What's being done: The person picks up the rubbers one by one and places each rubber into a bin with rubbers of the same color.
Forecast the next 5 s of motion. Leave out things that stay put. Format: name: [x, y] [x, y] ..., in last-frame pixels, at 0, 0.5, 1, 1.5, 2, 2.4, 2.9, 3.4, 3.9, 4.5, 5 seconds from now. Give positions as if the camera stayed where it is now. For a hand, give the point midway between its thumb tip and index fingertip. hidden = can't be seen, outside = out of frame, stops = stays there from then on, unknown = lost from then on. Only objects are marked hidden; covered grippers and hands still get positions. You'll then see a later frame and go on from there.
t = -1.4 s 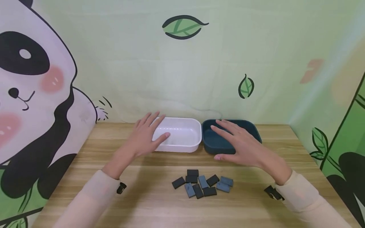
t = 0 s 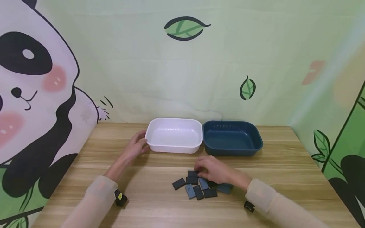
black rubber: [193, 174] [192, 173] [190, 171] [189, 171] [189, 171] [190, 170] [188, 168] [175, 137] [170, 132] stops
right hand: [193, 168] [192, 169] [191, 164] [186, 167] [186, 167] [186, 166] [185, 163] [174, 135] [168, 131] [167, 132] [167, 145]

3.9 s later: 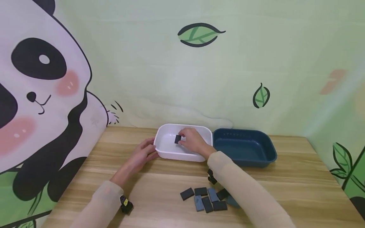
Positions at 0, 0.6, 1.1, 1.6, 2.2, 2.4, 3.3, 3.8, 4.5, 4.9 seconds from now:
black rubber: [187, 194] [187, 194] [187, 194] [187, 194] [184, 193] [183, 193] [183, 137] [185, 139] stops
right hand: [177, 137] [175, 138] [175, 152] [186, 185] [182, 189] [180, 189] [181, 136] [183, 137] [183, 139] [189, 164]

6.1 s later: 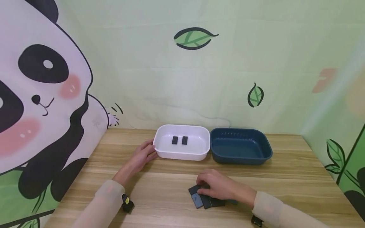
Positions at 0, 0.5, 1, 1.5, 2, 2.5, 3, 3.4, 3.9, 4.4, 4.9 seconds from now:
black rubber: [194, 189] [187, 193] [188, 154] [194, 138] [195, 140] stops
black rubber: [221, 191] [221, 191] [221, 191] [221, 191] [221, 191] [221, 191] [221, 191] [221, 191] [220, 191] [219, 189] [213, 173]
right hand: [194, 183] [184, 188] [185, 151] [190, 136] [190, 138] [189, 137] [194, 154] [212, 179] [215, 184] [213, 183] [208, 169]

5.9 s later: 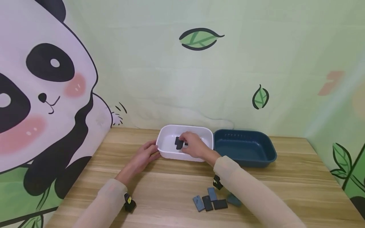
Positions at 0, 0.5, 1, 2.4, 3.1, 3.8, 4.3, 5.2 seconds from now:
black rubber: [208, 203] [208, 203] [208, 203] [207, 203] [197, 181] [185, 151] stops
right hand: [178, 142] [176, 144] [178, 142] [203, 197] [194, 177] [183, 148] stops

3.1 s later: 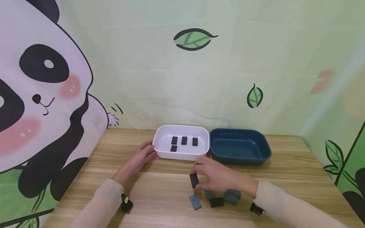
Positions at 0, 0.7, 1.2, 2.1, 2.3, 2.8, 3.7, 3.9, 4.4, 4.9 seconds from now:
black rubber: [194, 180] [182, 150] [182, 146] [182, 149] stops
black rubber: [217, 202] [217, 202] [217, 202] [217, 202] [217, 202] [217, 202] [217, 202] [217, 202] [214, 202] [212, 169]
right hand: [191, 176] [180, 147] [180, 143] [181, 146] [180, 143] [187, 158] [218, 199] [216, 200] [208, 198] [208, 166]

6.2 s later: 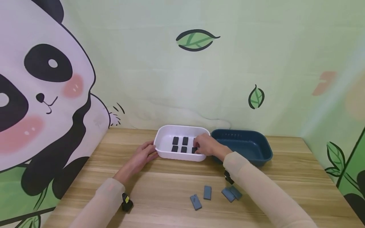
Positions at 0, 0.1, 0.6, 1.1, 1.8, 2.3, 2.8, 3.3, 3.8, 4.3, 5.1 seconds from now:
blue rubber: [196, 202] [196, 202] [196, 202] [196, 202] [196, 202] [196, 201] [195, 203] [194, 203] [203, 181] [220, 149] [230, 142]
left hand: [156, 142] [156, 142] [155, 141] [154, 134] [193, 180] [198, 197] [195, 197] [194, 198] [202, 176] [217, 146] [226, 139]
right hand: [192, 148] [191, 148] [190, 144] [206, 139] [245, 138] [260, 137] [259, 140] [257, 141] stops

